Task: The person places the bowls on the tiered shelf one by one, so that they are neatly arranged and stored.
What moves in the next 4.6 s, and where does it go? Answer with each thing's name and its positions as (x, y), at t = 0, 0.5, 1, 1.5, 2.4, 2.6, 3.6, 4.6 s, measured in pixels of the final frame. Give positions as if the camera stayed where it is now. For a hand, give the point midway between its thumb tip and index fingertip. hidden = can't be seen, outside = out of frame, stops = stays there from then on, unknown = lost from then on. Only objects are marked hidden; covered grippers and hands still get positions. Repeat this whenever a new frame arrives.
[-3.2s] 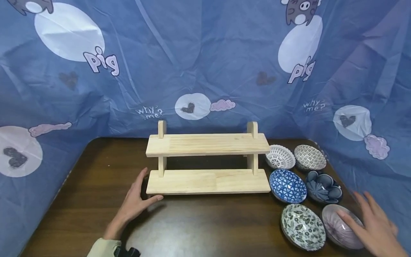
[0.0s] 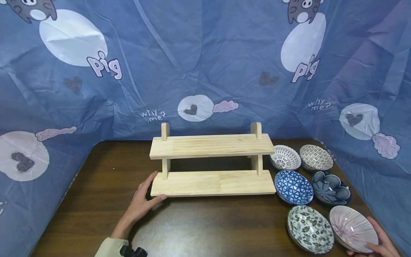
pink striped bowl: (353, 229) (357, 228) (360, 226) (348, 207) (314, 176) (304, 168) (271, 143) (231, 131)

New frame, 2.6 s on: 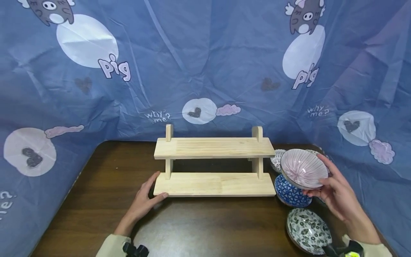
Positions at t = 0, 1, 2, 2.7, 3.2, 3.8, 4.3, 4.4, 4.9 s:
pink striped bowl: (304, 170) (272, 146) (234, 133) (214, 133) (199, 134) (188, 135) (182, 135) stops
right hand: (311, 164) (280, 141) (244, 130) (225, 129) (210, 130) (199, 131) (194, 131) stops

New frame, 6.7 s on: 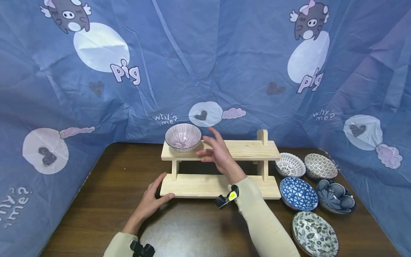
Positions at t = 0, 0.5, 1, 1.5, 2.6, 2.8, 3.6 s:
right hand: (205, 132) (211, 135) (225, 140) (248, 146) (303, 170) (310, 174) (331, 193)

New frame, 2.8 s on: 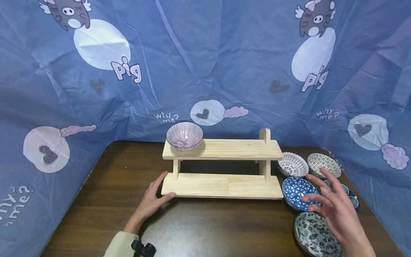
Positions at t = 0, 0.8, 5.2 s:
right hand: (314, 174) (335, 193) unknown

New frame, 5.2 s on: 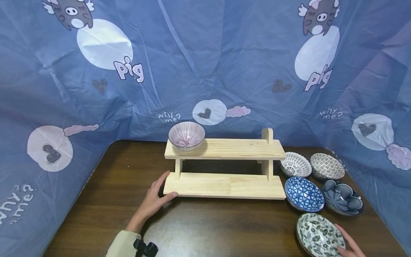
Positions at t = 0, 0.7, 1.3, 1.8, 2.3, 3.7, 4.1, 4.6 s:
green leaf-patterned bowl: hidden (321, 233) (319, 228) (311, 216) (304, 209) (286, 178) (278, 167) (267, 155)

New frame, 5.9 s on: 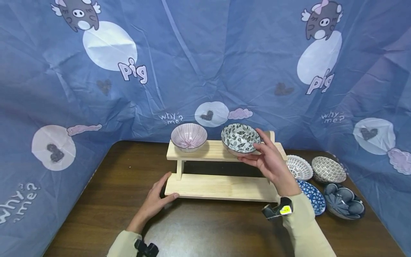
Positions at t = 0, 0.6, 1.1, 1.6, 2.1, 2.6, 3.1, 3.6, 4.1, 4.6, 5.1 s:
green leaf-patterned bowl: (241, 140) (232, 139) (229, 138) stops
right hand: (252, 136) (243, 135) (240, 135) (239, 136) (238, 136) (240, 135) (244, 138) (253, 141) (264, 145) (278, 152) (299, 159)

